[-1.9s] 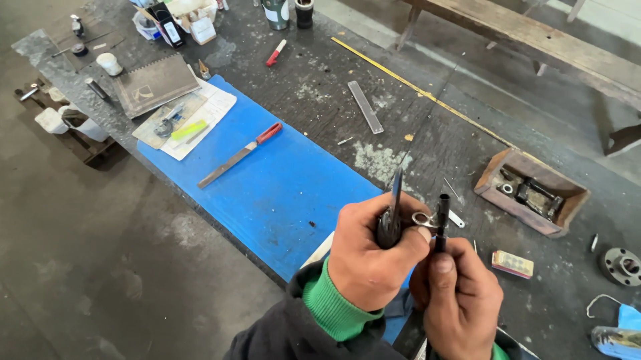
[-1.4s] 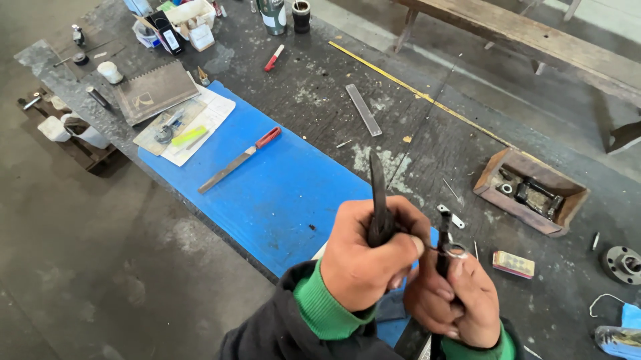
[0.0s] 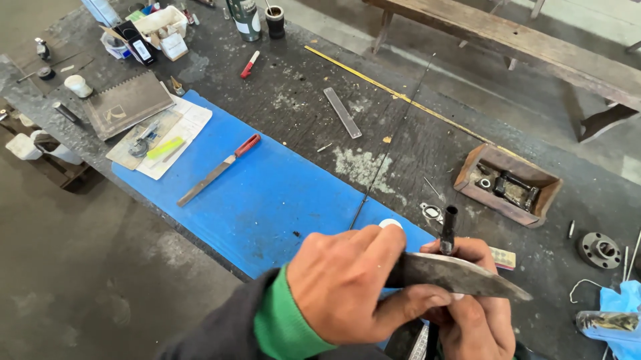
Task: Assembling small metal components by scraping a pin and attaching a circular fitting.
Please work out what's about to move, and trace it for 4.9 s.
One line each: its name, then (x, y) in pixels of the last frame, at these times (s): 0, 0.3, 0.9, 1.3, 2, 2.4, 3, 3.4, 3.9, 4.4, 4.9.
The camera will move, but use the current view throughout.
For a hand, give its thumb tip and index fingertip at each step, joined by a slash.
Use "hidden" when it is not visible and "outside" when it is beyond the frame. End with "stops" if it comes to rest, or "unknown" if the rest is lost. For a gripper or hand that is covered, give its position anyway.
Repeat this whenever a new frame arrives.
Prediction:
dark-handled knife: (426, 271) (413, 269) (410, 268) (407, 263) (417, 275) (414, 273) (417, 277) (408, 273) (405, 267) (408, 273) (406, 262)
black rod with metal ring guide: (447, 248) (437, 250) (428, 246) (436, 244) (432, 251) (431, 249) (420, 252) (413, 247) (413, 242) (408, 246) (414, 239)
left hand: (443, 300)/(386, 262) (427, 297)/(379, 256) (427, 296)/(375, 262) (425, 288)/(368, 256) (432, 306)/(378, 264) (431, 303)/(372, 267) (432, 309)/(377, 267) (426, 305)/(370, 269) (424, 297)/(363, 266) (423, 306)/(369, 271) (423, 290)/(367, 259)
right hand: (456, 285)/(443, 249) (449, 287)/(433, 258) (448, 287)/(431, 250) (453, 289)/(439, 265) (458, 299)/(445, 262) (456, 295)/(442, 263) (459, 285)/(426, 253) (448, 288)/(426, 251) (448, 290)/(418, 263) (443, 291)/(418, 254) (447, 290)/(413, 278)

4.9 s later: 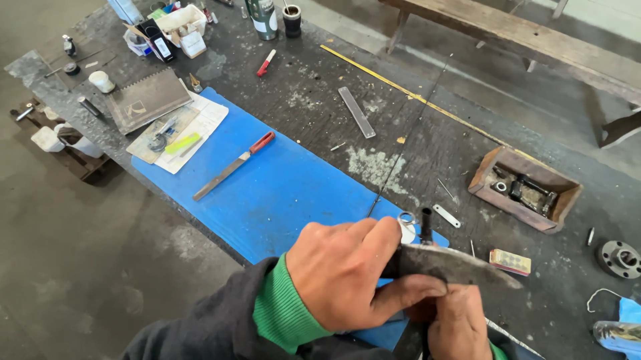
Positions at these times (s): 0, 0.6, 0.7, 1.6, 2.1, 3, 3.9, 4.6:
dark-handled knife: (421, 261) (420, 257) (422, 265) (395, 235) (402, 235) (411, 237) (383, 227) (387, 216)
black rod with metal ring guide: (426, 241) (437, 238) (428, 244) (440, 256) (438, 249) (423, 205) (402, 198) (399, 189)
left hand: (437, 289)/(380, 257) (438, 283)/(378, 257) (436, 294)/(383, 263) (423, 248)/(423, 245) (422, 240)/(411, 240) (424, 237)/(411, 217) (402, 233)/(395, 212) (402, 212)/(390, 196)
right hand: (459, 292)/(424, 279) (460, 291)/(436, 283) (460, 291)/(438, 252) (445, 269)/(421, 248) (447, 263)/(425, 250) (433, 254)/(411, 267) (406, 236)/(382, 228) (409, 224)/(382, 219)

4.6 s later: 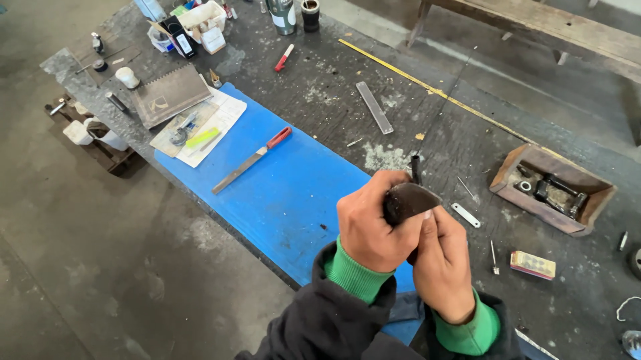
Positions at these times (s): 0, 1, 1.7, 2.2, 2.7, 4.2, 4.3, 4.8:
dark-handled knife: (404, 202) (384, 192) (393, 202) (398, 196) (424, 185) (411, 177) (420, 179) (453, 202)
black rod with metal ring guide: (417, 176) (420, 223) (448, 238) (455, 235) (462, 228) (486, 246) (489, 249) (509, 254)
left hand: (419, 199)/(407, 183) (405, 193)/(406, 195) (430, 206)/(438, 208) (435, 206)/(445, 205) (456, 192)/(457, 193) (451, 189)/(472, 165) (470, 195)/(490, 176) (514, 229)/(526, 212)
right hand: (426, 211)/(399, 206) (419, 269)/(406, 261) (467, 276)/(455, 308) (475, 275)/(469, 306) (472, 276)/(448, 283) (501, 290)/(490, 319) (505, 293)/(493, 322) (518, 301)/(482, 311)

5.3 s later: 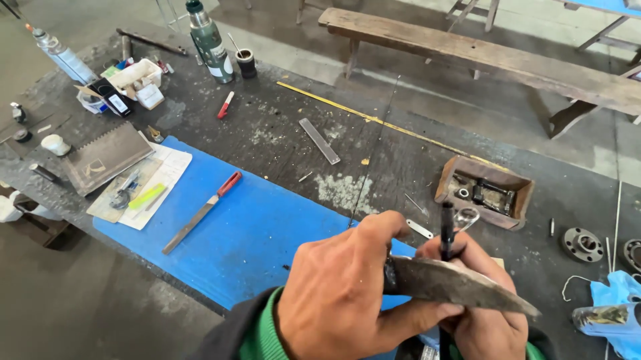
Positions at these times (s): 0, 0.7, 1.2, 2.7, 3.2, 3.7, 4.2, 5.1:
dark-handled knife: (421, 278) (432, 293) (430, 290) (393, 292) (343, 274) (404, 315) (400, 306) (389, 304)
black rod with metal ring guide: (447, 250) (445, 263) (441, 261) (418, 258) (442, 284) (440, 264) (431, 258) (426, 253)
left hand: (447, 312)/(399, 223) (430, 321)/(403, 265) (391, 298)/(395, 272) (386, 303)/(358, 266) (360, 304)/(315, 237) (406, 336)/(379, 279) (393, 323)/(368, 278) (393, 341)/(359, 277)
right hand: (461, 265)/(432, 254) (466, 316)/(456, 267) (453, 302)/(416, 287) (429, 295)/(402, 279) (467, 294)/(445, 329) (464, 276)/(440, 270) (451, 308)/(432, 272) (447, 282)/(427, 256)

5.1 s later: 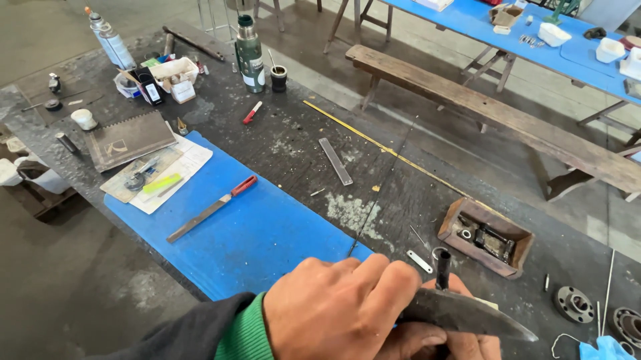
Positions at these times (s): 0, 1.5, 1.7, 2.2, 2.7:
dark-handled knife: (431, 307) (428, 296) (435, 297) (429, 306) (401, 272)
black rod with metal ring guide: (442, 279) (431, 274) (433, 274) (439, 282) (430, 256)
left hand: (432, 341)/(403, 279) (440, 327)/(406, 281) (443, 326)/(413, 280) (432, 335)/(403, 291) (393, 284)/(369, 261)
right hand: (460, 308)/(441, 282) (449, 318)/(445, 286) (452, 322)/(448, 286) (449, 312)/(433, 292) (439, 301)/(414, 293)

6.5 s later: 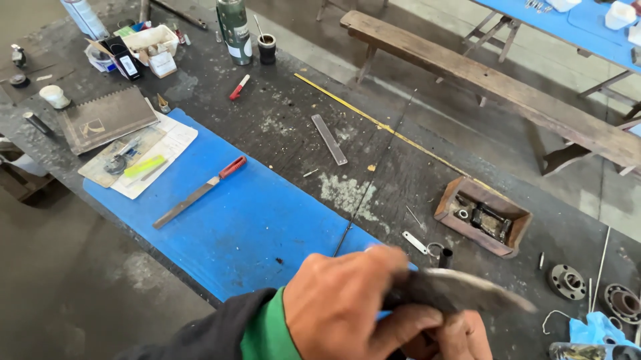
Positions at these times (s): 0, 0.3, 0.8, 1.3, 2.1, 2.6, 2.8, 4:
dark-handled knife: (426, 288) (388, 257) (413, 245) (388, 248) (363, 244) (367, 242) (368, 246) (377, 272)
black rod with metal ring guide: (444, 262) (446, 279) (434, 272) (442, 275) (421, 266) (416, 266) (414, 274) (411, 286)
left hand: (430, 326)/(397, 278) (419, 286)/(416, 264) (425, 267)/(409, 271) (415, 266)/(418, 266) (420, 270)/(382, 255) (412, 264)/(377, 249) (410, 268)/(381, 253) (409, 289)/(378, 255)
right hand: (466, 323)/(431, 291) (459, 304)/(431, 287) (419, 289)/(414, 257) (452, 295)/(427, 275) (415, 289)/(400, 275) (419, 287)/(400, 267) (414, 294)/(396, 277) (421, 296)/(401, 296)

